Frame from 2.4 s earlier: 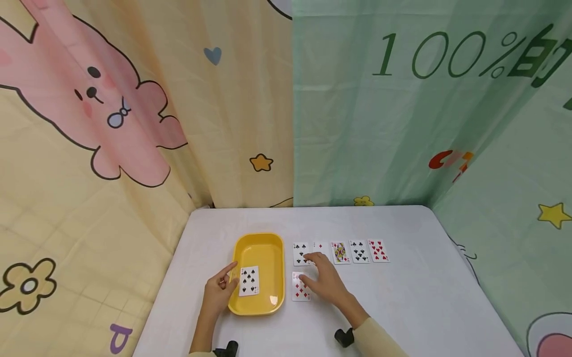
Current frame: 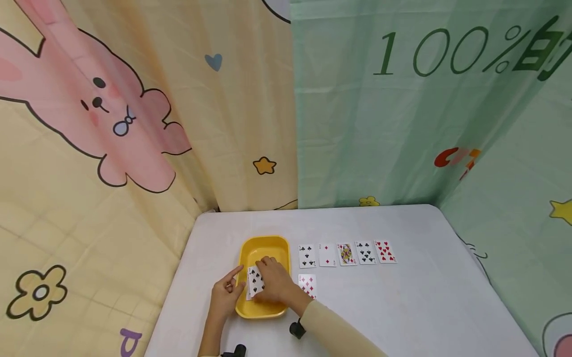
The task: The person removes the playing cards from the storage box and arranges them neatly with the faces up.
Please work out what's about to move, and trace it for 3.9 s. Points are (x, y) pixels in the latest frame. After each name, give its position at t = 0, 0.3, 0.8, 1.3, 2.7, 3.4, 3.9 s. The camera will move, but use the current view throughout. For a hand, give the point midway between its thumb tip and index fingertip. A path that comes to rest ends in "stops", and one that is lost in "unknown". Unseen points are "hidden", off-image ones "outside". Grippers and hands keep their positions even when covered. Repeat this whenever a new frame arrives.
eight of spades card: (256, 282) (263, 277) (295, 268) (318, 272) (332, 284) stops
right hand: (251, 283) (257, 279) (288, 269) (314, 273) (328, 286) (329, 283) (307, 266)

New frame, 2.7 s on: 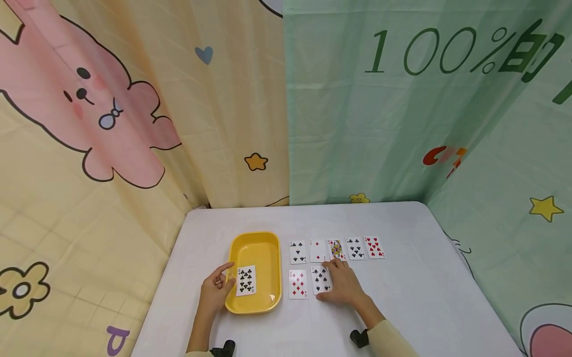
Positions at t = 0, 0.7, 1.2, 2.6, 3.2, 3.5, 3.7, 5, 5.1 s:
ten of clubs card: (246, 280) (246, 280) (246, 280) (245, 281) (245, 284) (244, 285) (245, 286) (310, 261) (316, 260)
right hand: (318, 282) (319, 279) (297, 262) (244, 284) (243, 286) (244, 288) (244, 289) (310, 263) (317, 264)

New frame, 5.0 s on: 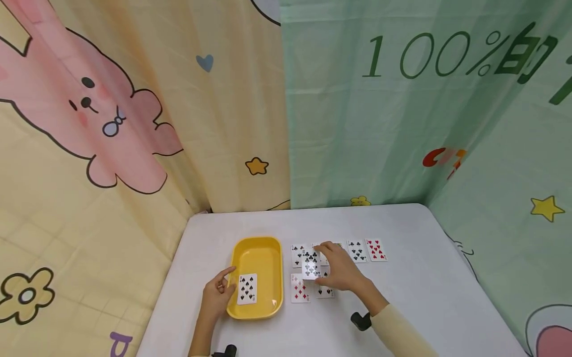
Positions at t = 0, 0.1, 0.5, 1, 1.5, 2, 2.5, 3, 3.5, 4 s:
ten of clubs card: (311, 264) (317, 263) (341, 276) (346, 283) stops
right hand: (312, 266) (319, 267) (342, 277) (349, 284) (349, 284) (348, 285) (346, 280) (314, 260) (262, 266) (246, 279)

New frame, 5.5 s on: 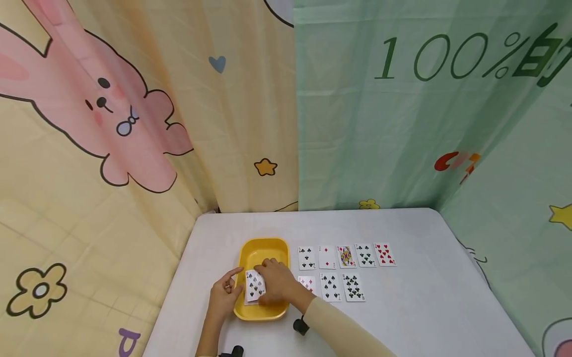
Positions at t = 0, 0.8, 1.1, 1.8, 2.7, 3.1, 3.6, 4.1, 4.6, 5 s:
nine of spades card: (256, 285) (294, 269) (318, 265) (363, 274) (376, 286) stops
right hand: (253, 287) (293, 270) (317, 266) (363, 276) (378, 288) (379, 288) (375, 274) (333, 261) (291, 259) (261, 268)

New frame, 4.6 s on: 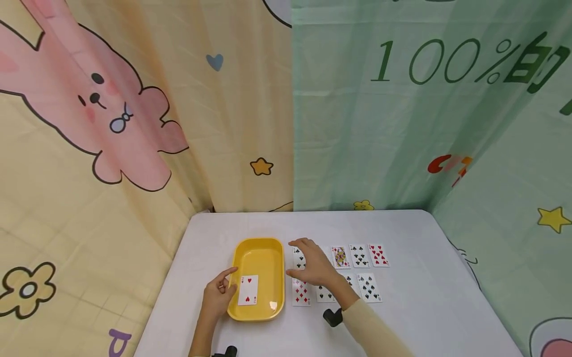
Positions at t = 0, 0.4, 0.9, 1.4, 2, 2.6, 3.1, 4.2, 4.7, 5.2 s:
two of hearts card: (248, 290) (248, 290) (247, 291) (249, 287) (247, 290) (248, 291) (262, 278) (333, 267) (367, 268) (388, 280)
right hand: (285, 259) (255, 269) (246, 285) (246, 291) (245, 295) (247, 294) (260, 280) (334, 269) (369, 270) (389, 282)

